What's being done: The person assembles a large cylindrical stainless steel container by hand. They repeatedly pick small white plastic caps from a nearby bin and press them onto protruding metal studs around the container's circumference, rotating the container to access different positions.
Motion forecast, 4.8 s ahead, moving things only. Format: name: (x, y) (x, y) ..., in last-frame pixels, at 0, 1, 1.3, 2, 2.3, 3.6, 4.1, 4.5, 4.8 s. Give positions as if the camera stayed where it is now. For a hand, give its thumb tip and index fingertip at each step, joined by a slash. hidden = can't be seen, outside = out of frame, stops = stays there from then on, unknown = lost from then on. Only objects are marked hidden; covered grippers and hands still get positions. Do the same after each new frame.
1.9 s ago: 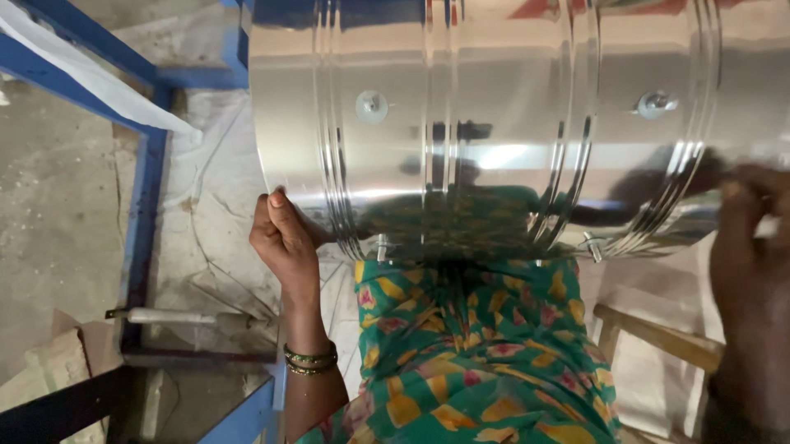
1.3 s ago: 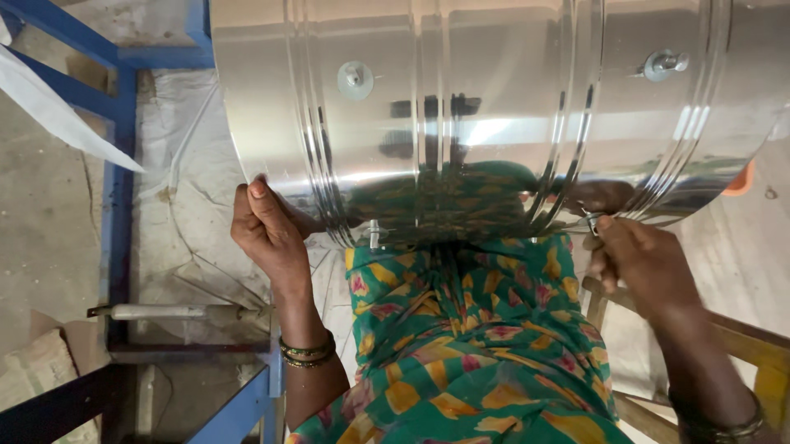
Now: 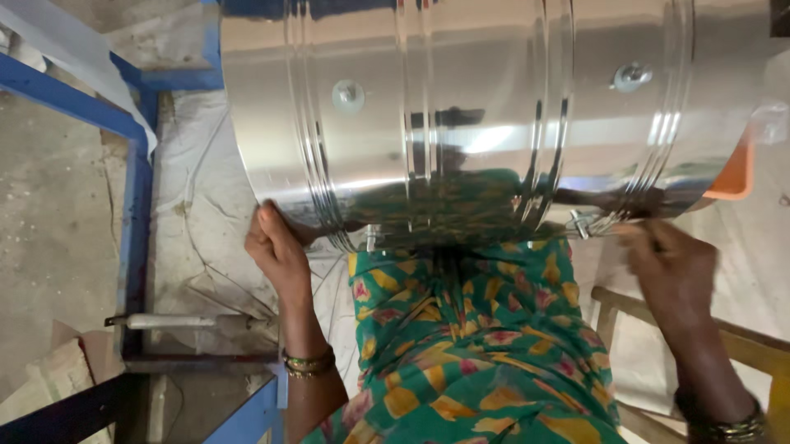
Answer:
large ribbed stainless steel drum: (488, 113) (489, 95) (487, 97) (482, 121) (484, 117) (475, 118) (483, 115) (491, 115) (481, 117)
left hand: (266, 211)/(287, 232) (261, 192)/(273, 202) (280, 183)/(285, 199) (279, 208)/(295, 212) (279, 206)/(296, 209) (280, 206)/(297, 205) (284, 208)/(300, 207) (303, 235)/(314, 233) (277, 242)/(296, 247)
right hand: (621, 230)/(623, 233) (673, 199)/(669, 198) (674, 186)/(695, 156) (579, 221)/(575, 252) (571, 235)/(584, 253) (571, 232)/(592, 226) (570, 233)/(592, 238) (619, 229)/(627, 210) (630, 243)/(634, 229)

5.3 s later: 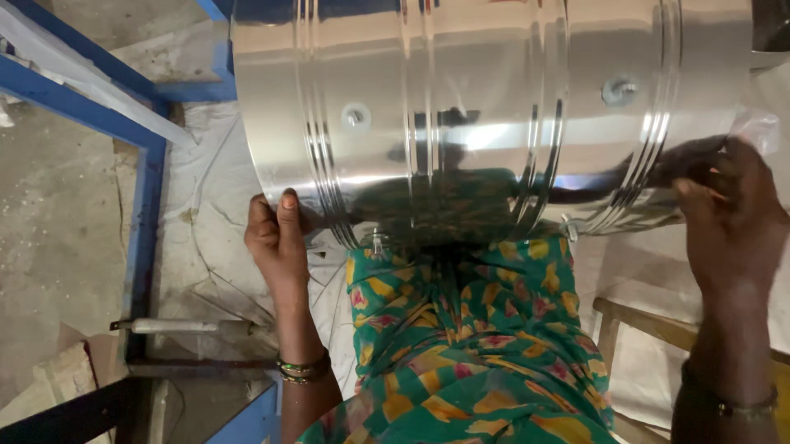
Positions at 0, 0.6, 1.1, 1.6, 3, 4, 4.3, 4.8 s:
large ribbed stainless steel drum: (490, 116) (478, 122) (477, 126) (476, 126) (475, 126) (484, 112) (478, 125) (485, 126)
left hand: (288, 193)/(291, 210) (283, 213)/(295, 216) (286, 216)/(297, 223) (285, 215)/(297, 222) (290, 213)/(303, 219) (284, 256)/(299, 263) (275, 213)/(273, 211) (278, 210)/(293, 213)
right hand: (689, 183)/(714, 156) (570, 230)/(588, 239) (566, 234)/(591, 231) (575, 216)/(571, 244) (574, 234)/(590, 237) (626, 248)/(638, 232) (656, 196)/(671, 187) (596, 250)/(603, 235)

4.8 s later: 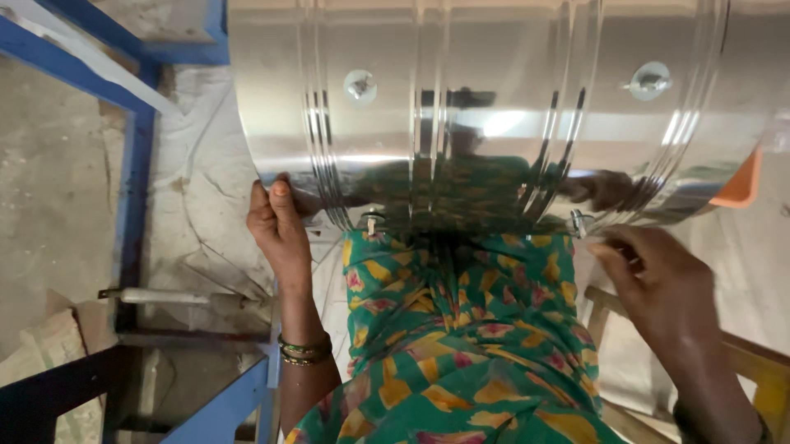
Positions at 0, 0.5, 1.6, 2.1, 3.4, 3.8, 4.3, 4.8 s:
large ribbed stainless steel drum: (500, 109) (498, 121) (501, 118) (496, 71) (493, 121) stops
left hand: (278, 185)/(293, 190) (286, 186)/(296, 182) (286, 193)/(296, 189) (303, 220)/(320, 210) (288, 204)/(298, 196) stops
right hand: (605, 245)/(613, 230) (600, 224)/(587, 246) (587, 241)/(608, 244) (603, 221)/(605, 205) (571, 238)/(590, 252) (589, 230)/(574, 247) (574, 234)/(596, 259) (589, 219)/(568, 246)

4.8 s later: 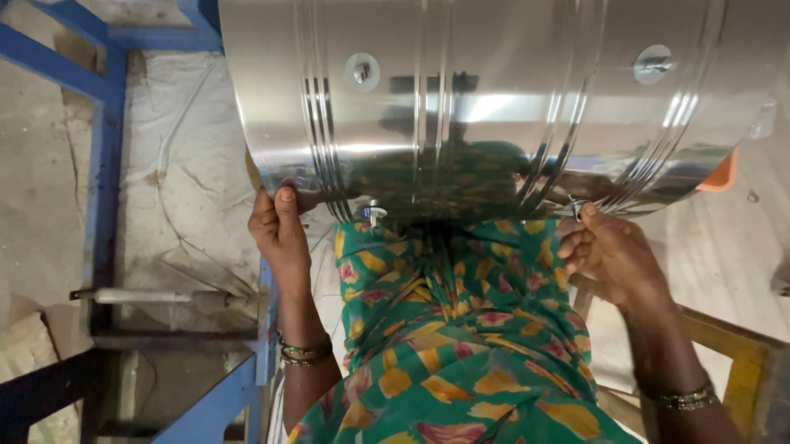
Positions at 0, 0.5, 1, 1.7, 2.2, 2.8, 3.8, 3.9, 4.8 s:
large ribbed stainless steel drum: (494, 104) (500, 101) (511, 97) (509, 116) (505, 99) (503, 104) (507, 104) (506, 102) (506, 94)
left hand: (285, 187)/(297, 185) (290, 184)/(299, 181) (304, 205)/(315, 203) (275, 210)/(271, 239) (285, 175)/(294, 173) (288, 178)/(297, 177) (292, 180)/(298, 173) (295, 182)/(301, 172) (310, 216)/(320, 208)
right hand: (587, 206)/(565, 234) (572, 255)/(593, 230) (638, 204)/(635, 213) (679, 224)/(683, 220) (689, 191)/(690, 186) (594, 209)/(575, 228) (572, 223)/(599, 236) (574, 222)/(604, 240) (626, 225)/(633, 206)

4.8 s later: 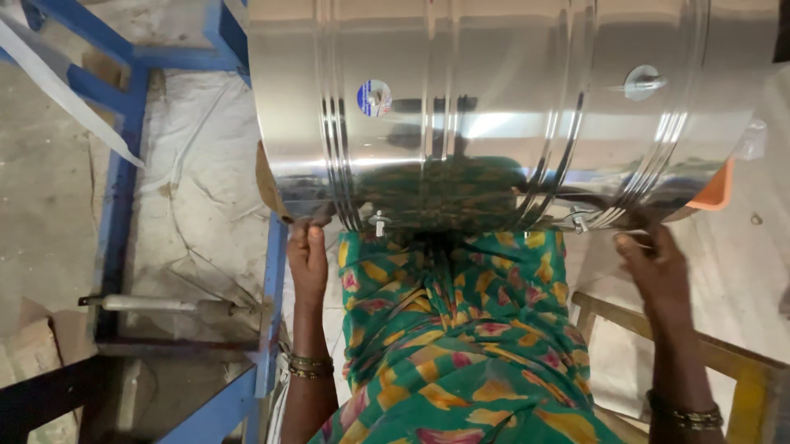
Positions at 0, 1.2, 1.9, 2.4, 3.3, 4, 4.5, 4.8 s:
large ribbed stainless steel drum: (506, 111) (503, 112) (496, 117) (507, 108) (499, 90) (496, 103) (502, 105) (504, 94)
left hand: (315, 225)/(325, 217) (295, 176)/(294, 177) (294, 184)/(294, 170) (315, 223)/(328, 214) (300, 181)/(299, 194) (301, 196)/(306, 195) (300, 201)/(307, 198) (310, 221)/(322, 213)
right hand: (625, 240)/(632, 222) (595, 234)/(602, 222) (576, 225)/(591, 240) (610, 223)/(623, 201) (689, 205)/(715, 176) (569, 231)/(587, 230) (581, 214)/(566, 230) (622, 224)/(629, 220)

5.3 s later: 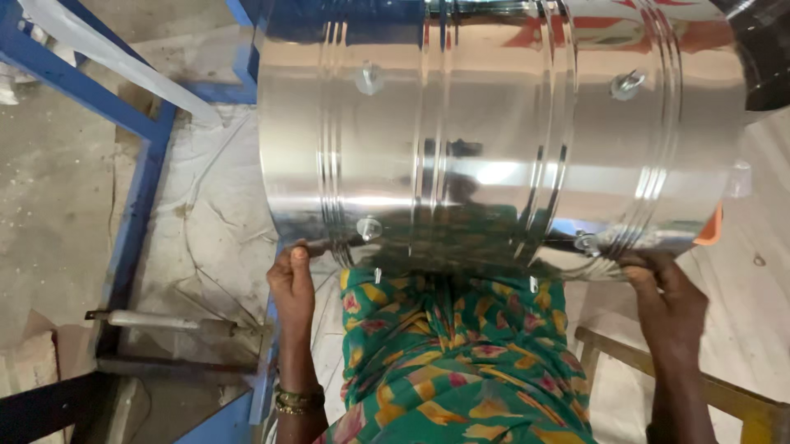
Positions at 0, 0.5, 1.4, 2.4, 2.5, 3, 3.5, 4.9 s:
large ribbed stainless steel drum: (500, 133) (501, 141) (494, 150) (497, 135) (498, 133) (494, 124) (492, 124) (490, 116)
left hand: (300, 247)/(312, 243) (299, 211)/(306, 224) (293, 215)/(306, 220) (306, 233)/(318, 248) (313, 241)/(327, 241) (298, 250)/(316, 244) (295, 203)/(301, 208) (301, 216)/(313, 220)
right hand: (631, 269)/(635, 256) (660, 256)/(683, 244) (561, 254)/(569, 271) (544, 253)/(565, 248) (564, 253)/(591, 242) (591, 269)/(604, 264) (652, 246)/(670, 225) (571, 231)/(592, 246)

